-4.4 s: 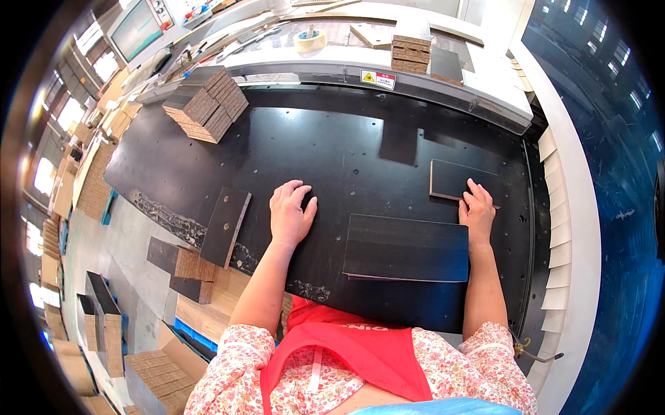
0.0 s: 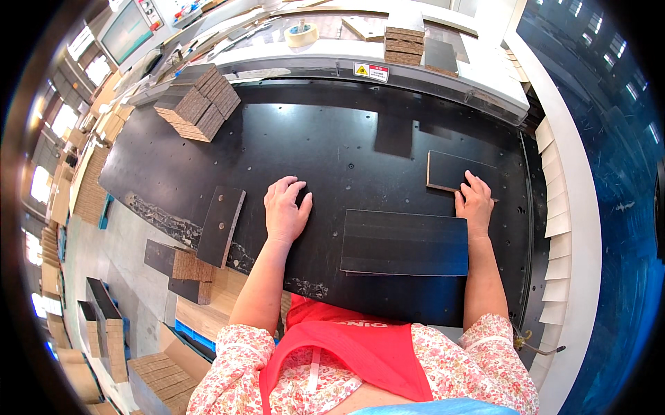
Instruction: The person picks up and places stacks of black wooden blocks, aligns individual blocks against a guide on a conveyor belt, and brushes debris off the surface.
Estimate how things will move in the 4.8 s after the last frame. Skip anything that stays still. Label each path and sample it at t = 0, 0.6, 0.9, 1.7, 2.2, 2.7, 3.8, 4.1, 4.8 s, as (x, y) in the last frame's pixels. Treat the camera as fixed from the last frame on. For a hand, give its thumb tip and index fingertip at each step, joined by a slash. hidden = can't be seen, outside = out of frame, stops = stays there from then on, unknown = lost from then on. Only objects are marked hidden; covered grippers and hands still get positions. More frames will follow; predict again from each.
plain black wooden board: (462, 174) (462, 177) (459, 175) (468, 155) (471, 156) (470, 154) (479, 150) (496, 139) (510, 127)
black wooden board with two drilled holes: hidden hidden (473, 113) (473, 113) (429, 102) (383, 127) (352, 145) (354, 140) (360, 134)
right hand: (458, 194)/(461, 189) (458, 194)/(461, 188) (454, 192)/(458, 187) (465, 171)/(467, 167) (467, 174)/(470, 169) (467, 169)/(471, 166) (468, 170)/(474, 168) (488, 154)/(496, 154) (501, 135)/(514, 141)

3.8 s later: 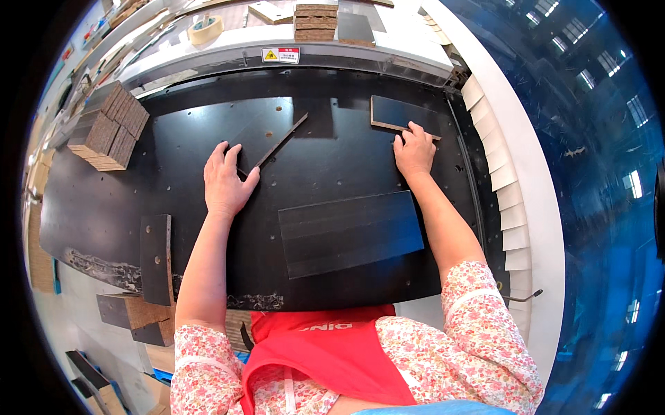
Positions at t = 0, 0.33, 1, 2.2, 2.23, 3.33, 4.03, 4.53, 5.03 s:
plain black wooden board: (405, 116) (421, 103) (434, 89) (434, 90) (434, 91) hidden hidden hidden hidden
black wooden board with two drilled holes: (270, 137) (271, 131) (277, 123) (268, 127) (269, 128) (435, 107) (443, 116) (448, 103) (448, 98)
left hand: (251, 170)/(235, 146) (252, 170)/(237, 146) (251, 173)/(235, 147) (254, 174)/(237, 149) (254, 174)/(236, 149) (228, 183)/(221, 164) (220, 191)/(212, 179) (219, 190)/(211, 180) unknown
right hand: (397, 138)/(402, 135) (415, 119)/(422, 118) (425, 98)/(440, 102) (414, 92)/(427, 101) (413, 91)/(426, 100) (439, 125)/(447, 110) (451, 123)/(458, 120) (450, 110)/(454, 110) (446, 112)/(451, 108)

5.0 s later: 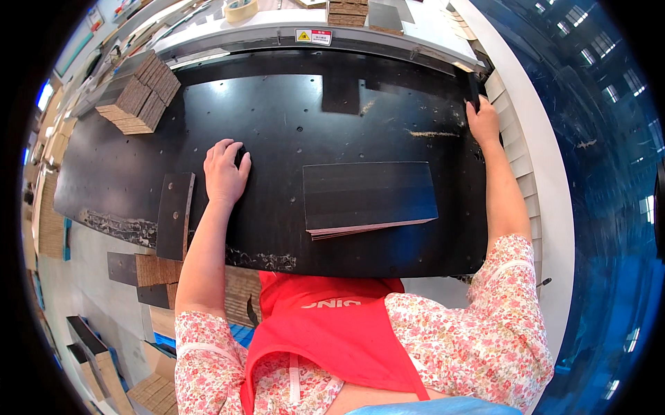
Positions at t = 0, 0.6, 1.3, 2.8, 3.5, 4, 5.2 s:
black wooden board with two drilled holes: (470, 90) (417, 139) (430, 128) (309, 124) (175, 205) (176, 201) (161, 208)
plain black wooden board: (370, 194) (370, 194) (370, 194) (370, 194) (370, 194) (370, 194) (472, 123)
right hand: (466, 102)/(472, 100) (419, 160)/(434, 139) (440, 137)/(453, 137) (328, 128)/(316, 123) (414, 115)/(411, 100) (412, 120)/(409, 107) (505, 129)/(456, 99)

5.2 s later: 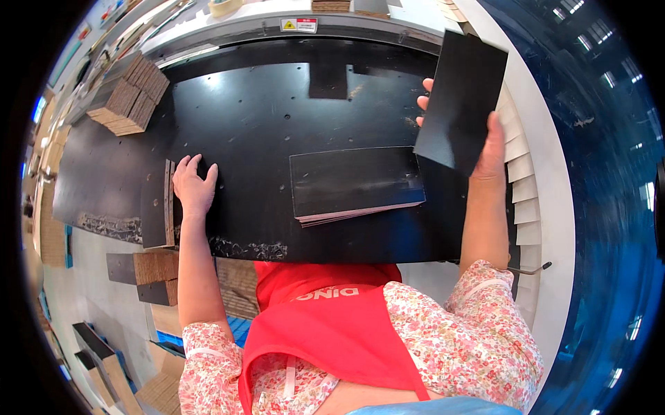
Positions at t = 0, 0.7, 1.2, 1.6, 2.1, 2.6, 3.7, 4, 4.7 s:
plain black wooden board: (461, 102) (450, 126) (458, 129) (465, 129) (482, 117) (464, 123) (453, 181) (460, 185) (431, 146)
right hand: (496, 107)/(445, 78) (462, 127)/(450, 120) (458, 129)/(461, 122) (469, 131)/(463, 122) (474, 130)/(480, 122) (472, 131)/(465, 129) (472, 189)/(469, 173) (470, 198)/(473, 182) (451, 150)/(451, 145)

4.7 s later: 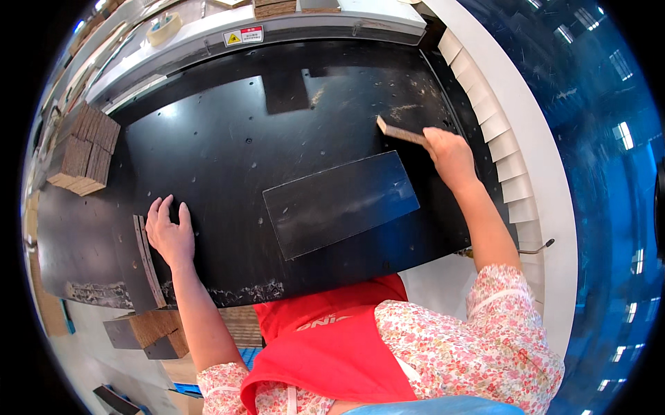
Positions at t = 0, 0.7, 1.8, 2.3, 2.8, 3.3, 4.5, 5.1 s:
plain black wooden board: (407, 140) (385, 76) (291, 94) (396, 60) (405, 62) (387, 120) (378, 113) (381, 117)
left hand: (180, 206)/(168, 198) (177, 208)/(164, 199) (175, 210)/(162, 200) (177, 208)/(163, 199) (178, 206)/(165, 197) (178, 204)/(164, 195) (207, 171)/(189, 163) (205, 170)/(187, 161)
right hand: (429, 141)/(428, 135) (400, 80)/(403, 78) (307, 93)/(308, 89) (402, 62)/(405, 64) (420, 71)/(421, 72) (399, 127)/(394, 117) (398, 123)/(397, 111) (397, 134)/(394, 124)

